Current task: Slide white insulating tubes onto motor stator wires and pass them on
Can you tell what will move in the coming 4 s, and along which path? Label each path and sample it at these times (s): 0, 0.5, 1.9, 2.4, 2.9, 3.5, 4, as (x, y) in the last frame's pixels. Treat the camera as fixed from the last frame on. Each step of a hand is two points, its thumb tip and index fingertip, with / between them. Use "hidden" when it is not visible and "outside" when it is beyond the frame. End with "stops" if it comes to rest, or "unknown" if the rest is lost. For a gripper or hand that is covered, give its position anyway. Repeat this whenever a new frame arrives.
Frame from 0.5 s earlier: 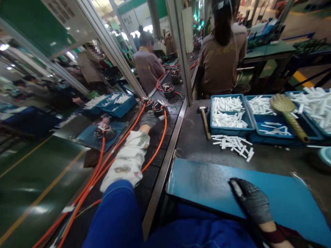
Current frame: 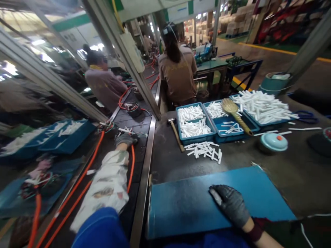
motor stator with orange cable: hidden (146, 172) (185, 192) (185, 192) (183, 191) (183, 190) (186, 189)
right hand: (212, 189)/(210, 189) (212, 188)/(211, 187) (186, 195)/(183, 187) (188, 194)/(182, 190) (182, 193)/(184, 190) (180, 188)/(179, 185) (190, 187)/(186, 184)

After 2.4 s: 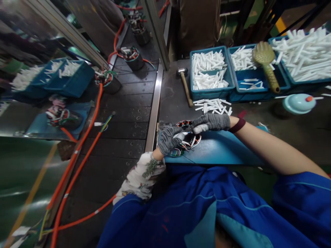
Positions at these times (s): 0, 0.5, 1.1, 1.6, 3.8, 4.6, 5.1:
motor stator with orange cable: (188, 136) (185, 136) (184, 136) (187, 136) (180, 140) stops
white insulating tube: hidden hidden hidden hidden hidden (209, 109) (211, 144)
left hand: (181, 134)/(183, 132) (182, 133)/(182, 133) (184, 134)/(180, 137) (190, 134)/(187, 134) unknown
right hand: (193, 135)/(186, 134) (186, 134)/(187, 135) (184, 132)/(183, 132) (193, 133)/(189, 131) (188, 133)/(189, 134) (207, 117)/(201, 115) (207, 146)/(202, 144)

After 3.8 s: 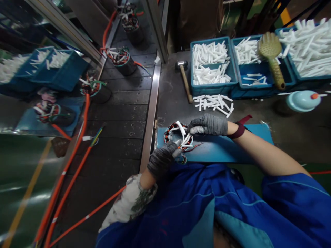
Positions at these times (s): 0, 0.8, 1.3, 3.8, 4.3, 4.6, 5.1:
motor stator with orange cable: (178, 138) (178, 137) (178, 138) (80, 175) stops
motor stator with orange cable: (124, 61) (124, 61) (124, 61) hidden hidden hidden (195, 144)
white insulating tube: hidden (210, 106) (212, 143) hidden hidden hidden hidden
right hand: (188, 132)/(189, 132) (208, 115)/(202, 113) (208, 145)/(202, 143) (209, 142)/(205, 139) (208, 141)/(204, 139) (208, 140)/(205, 138) (212, 139)/(207, 135)

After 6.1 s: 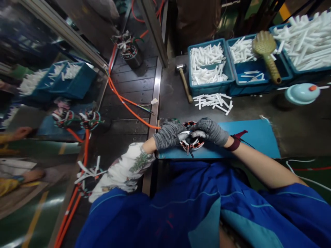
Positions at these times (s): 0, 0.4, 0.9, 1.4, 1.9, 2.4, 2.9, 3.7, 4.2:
white insulating tube: hidden hidden hidden hidden hidden (221, 123) (214, 143) (204, 151) (203, 155)
left hand: (187, 134)/(184, 133) (187, 135)/(185, 135) (193, 132)/(189, 129) (196, 136)/(195, 125) (185, 146)/(185, 131) (188, 151)/(187, 135) (187, 156)/(191, 152) (188, 158)/(190, 153) (186, 157)/(195, 153)
right hand: (191, 136)/(187, 130) (187, 133)/(189, 132) (196, 134)/(194, 132) (205, 132)/(206, 128) (208, 123)/(211, 117) (221, 125)/(221, 118) (215, 143)/(212, 140) (209, 155)/(201, 150) (203, 154)/(203, 162)

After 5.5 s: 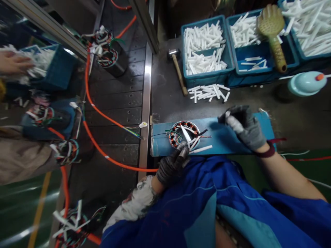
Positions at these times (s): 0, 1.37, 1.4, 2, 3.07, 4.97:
motor stator with orange cable: (184, 136) (185, 135) (185, 135) (185, 137) (171, 155) (81, 245)
motor stator with orange cable: (71, 151) (71, 151) (71, 151) (71, 151) (71, 151) (86, 154)
left hand: (186, 156)/(188, 148) (179, 149)/(187, 140) (179, 150)/(188, 140) (179, 150)/(189, 138) (179, 161)/(173, 150) (123, 144)/(117, 132)

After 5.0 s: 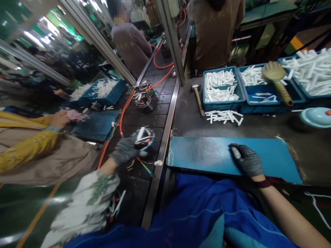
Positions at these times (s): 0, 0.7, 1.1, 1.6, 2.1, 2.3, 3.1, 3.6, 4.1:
motor stator with orange cable: (144, 140) (207, 149) (206, 150) (204, 151) (205, 151) (205, 151) (198, 147) (197, 146) (197, 145)
white insulating tube: hidden hidden hidden hidden hidden hidden hidden (228, 116) (225, 144)
left hand: (150, 147)/(147, 137) (208, 149)/(206, 138) (202, 148)/(203, 146) (202, 151)/(200, 151) unknown
right hand: (232, 149)/(230, 146) (224, 153)/(217, 144) (210, 146)/(201, 143) (205, 150)/(207, 148) (206, 151)/(205, 147) (214, 146)/(211, 144) (219, 131)/(217, 129) (226, 118)/(224, 116) (221, 145)/(221, 143)

